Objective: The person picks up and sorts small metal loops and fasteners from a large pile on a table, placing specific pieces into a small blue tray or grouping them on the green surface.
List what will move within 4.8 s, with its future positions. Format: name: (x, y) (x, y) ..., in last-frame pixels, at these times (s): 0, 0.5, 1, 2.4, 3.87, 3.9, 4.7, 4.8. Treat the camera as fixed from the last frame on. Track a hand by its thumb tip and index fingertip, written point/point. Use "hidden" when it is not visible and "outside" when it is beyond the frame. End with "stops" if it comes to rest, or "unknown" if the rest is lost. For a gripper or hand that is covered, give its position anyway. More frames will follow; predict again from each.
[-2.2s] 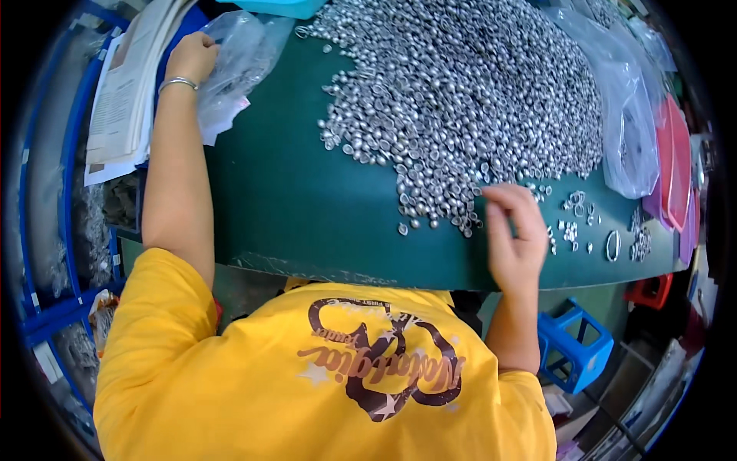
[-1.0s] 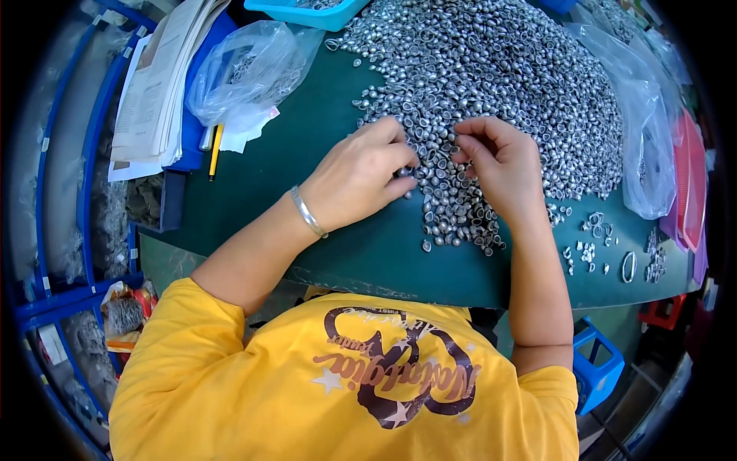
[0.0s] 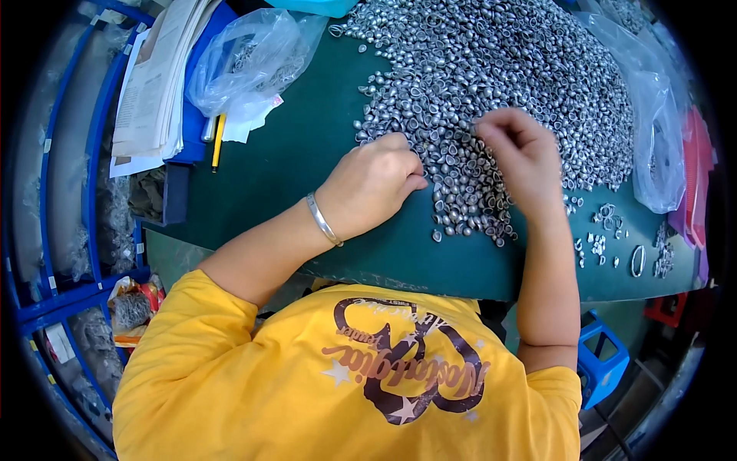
left hand: (418, 183)/(412, 176) (413, 168)/(406, 161) (406, 72)/(401, 67) (388, 89)/(386, 84) (400, 124)/(407, 117) (401, 124)/(410, 117) (431, 156)/(434, 148) (423, 151)/(426, 147)
right hand: (483, 127)/(483, 128) (469, 168)/(479, 163) (446, 90)/(444, 79) (643, 235)/(641, 236) (516, 131)/(509, 135) (517, 131)/(509, 136) (495, 128)/(477, 121) (471, 126)/(459, 126)

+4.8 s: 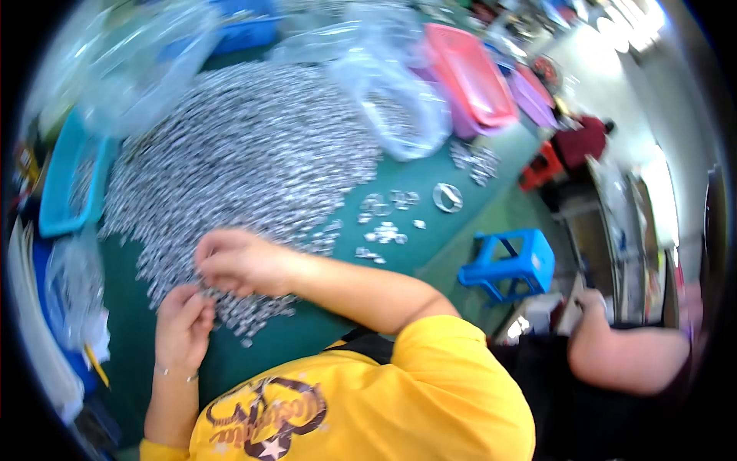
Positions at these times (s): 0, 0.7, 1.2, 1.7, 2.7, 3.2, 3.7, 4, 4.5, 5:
oval metal loop: hidden hidden hidden hidden hidden (211, 284) (217, 277) (225, 278) (208, 295) (218, 284)
left hand: (197, 294)/(198, 287) (190, 303)/(191, 271) (201, 306)/(201, 275) (197, 299)/(204, 281) (194, 293)/(202, 267) (199, 293)/(203, 275) (202, 299)/(204, 287) (195, 299)/(200, 290) (191, 289)/(207, 284) (200, 291)/(221, 279)
right hand: (200, 264)/(197, 265) (199, 303)/(193, 289) (212, 305)/(194, 297) (216, 308)/(196, 300) (218, 285)/(209, 281) (210, 279)/(210, 280) (217, 269)/(209, 269) (224, 275)/(216, 270) (213, 288)/(205, 283) (215, 268)/(191, 241)

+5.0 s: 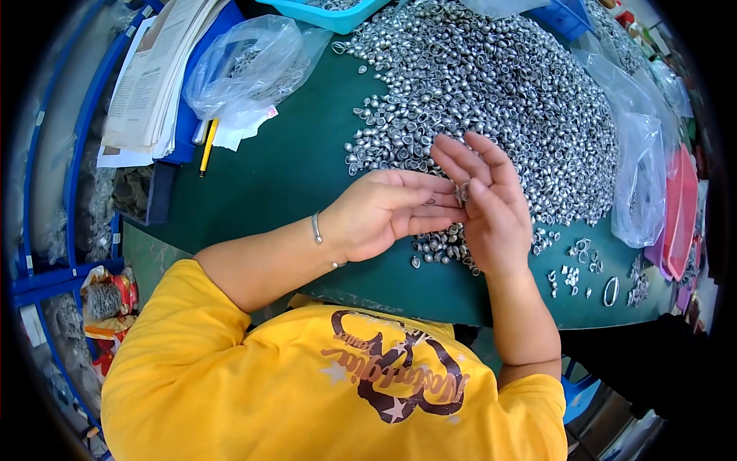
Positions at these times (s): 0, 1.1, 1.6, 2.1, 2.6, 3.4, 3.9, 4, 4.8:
left hand: (430, 181)/(455, 189) (319, 53)/(322, 36) (414, 153)/(407, 131) (429, 178)/(429, 171) (426, 183)/(425, 179) (408, 66)/(411, 50) (406, 218)/(410, 212) (408, 228)/(412, 224) (406, 229)/(410, 221)
right hand: (479, 178)/(468, 134) (443, 119)/(432, 114) (445, 128)/(435, 119) (445, 178)/(446, 169) (441, 190)/(442, 181) (495, 265)/(493, 245) (462, 265)/(462, 251) (446, 265)/(446, 253) (428, 239)/(430, 228)

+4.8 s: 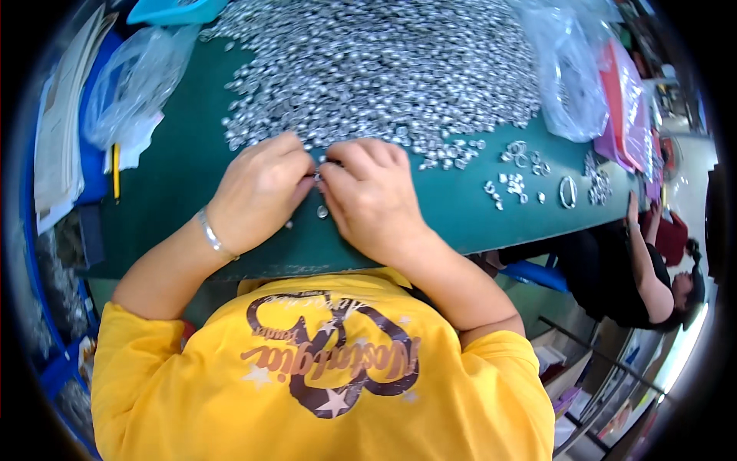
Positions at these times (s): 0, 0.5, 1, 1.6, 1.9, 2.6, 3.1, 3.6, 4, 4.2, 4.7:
left hand: (307, 181)/(307, 171) (303, 175)/(306, 167) (310, 186)/(310, 177) (330, 172)/(327, 174) (332, 180)/(331, 174) (331, 178)/(330, 176) (339, 173)/(335, 169) (307, 62)/(306, 57) (271, 51)/(272, 49) (284, 211)/(283, 191) (306, 179)/(302, 166)
right hand: (333, 185)/(330, 172) (347, 190)/(339, 177) (348, 186)/(344, 176) (352, 185)/(351, 174) (354, 178)/(354, 169) (353, 179)/(350, 171) (366, 173)/(366, 168) (384, 164)/(382, 157) (437, 183)/(436, 174) (431, 209)/(432, 199) (339, 189)/(335, 174)

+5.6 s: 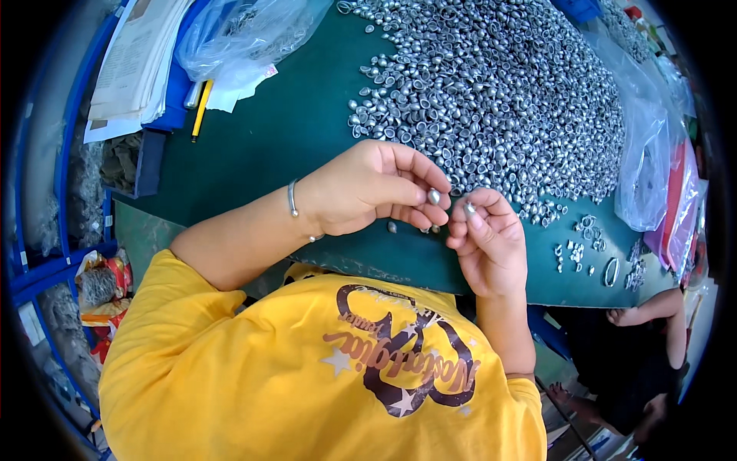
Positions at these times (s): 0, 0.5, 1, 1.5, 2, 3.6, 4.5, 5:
oval silver cap: (391, 227) (391, 227) (409, 221) (380, 202) hidden hidden hidden hidden
oval silver cap: hidden hidden (493, 229) (520, 214) (507, 231) hidden hidden hidden
oval silver cap: hidden hidden hidden hidden hidden hidden (543, 225) (490, 215)
left hand: (426, 193)/(442, 186) (385, 209)/(392, 204) (401, 222)/(410, 215) (393, 202)/(404, 197) (410, 192)/(409, 186) (439, 181)/(442, 174) (458, 197)/(460, 193) (460, 201)/(469, 185)
right hand: (472, 216)/(468, 195) (449, 230)/(439, 215) (470, 230)/(468, 223) (517, 219)/(516, 204) (506, 209)/(499, 219) (469, 224)/(477, 218) (544, 223)/(539, 216) (494, 218)/(496, 203)

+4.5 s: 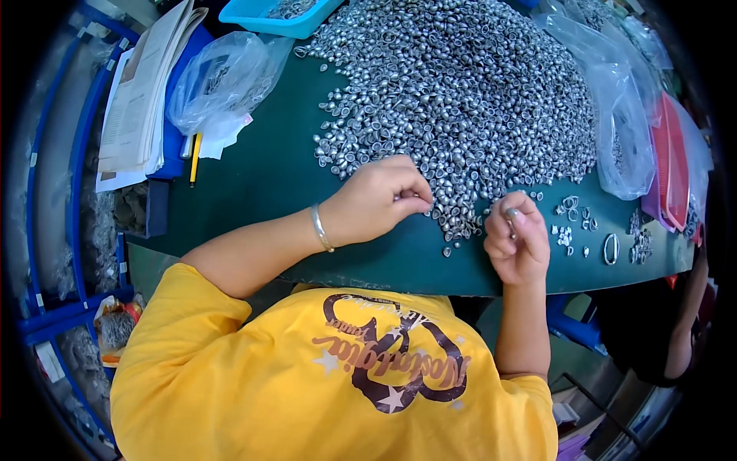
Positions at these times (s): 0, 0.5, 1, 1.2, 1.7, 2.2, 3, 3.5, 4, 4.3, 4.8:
oval silver cap: (510, 213) (455, 214) hidden hidden hidden hidden hidden hidden hidden hidden hidden
oval silver cap: hidden hidden hidden hidden hidden hidden hidden hidden hidden (466, 163) (500, 160)
left hand: (423, 204)/(424, 199) (423, 207)/(429, 191) (393, 146)/(398, 143) (404, 155)/(405, 147) (440, 178)/(440, 170) (442, 176)/(433, 173) (434, 149)/(436, 152) (434, 177)/(433, 174) (452, 176)/(443, 169) (436, 139)/(437, 144) (425, 137)/(434, 136)
right hand: (511, 212)/(504, 206) (459, 217)/(458, 202) (470, 195)/(468, 192) (464, 181)/(466, 178) (478, 173)/(475, 178) (465, 159)/(467, 152) (469, 188)/(470, 183) (458, 184)/(461, 178) (477, 156)/(477, 151) (473, 170)/(470, 155) (502, 164)/(498, 150)

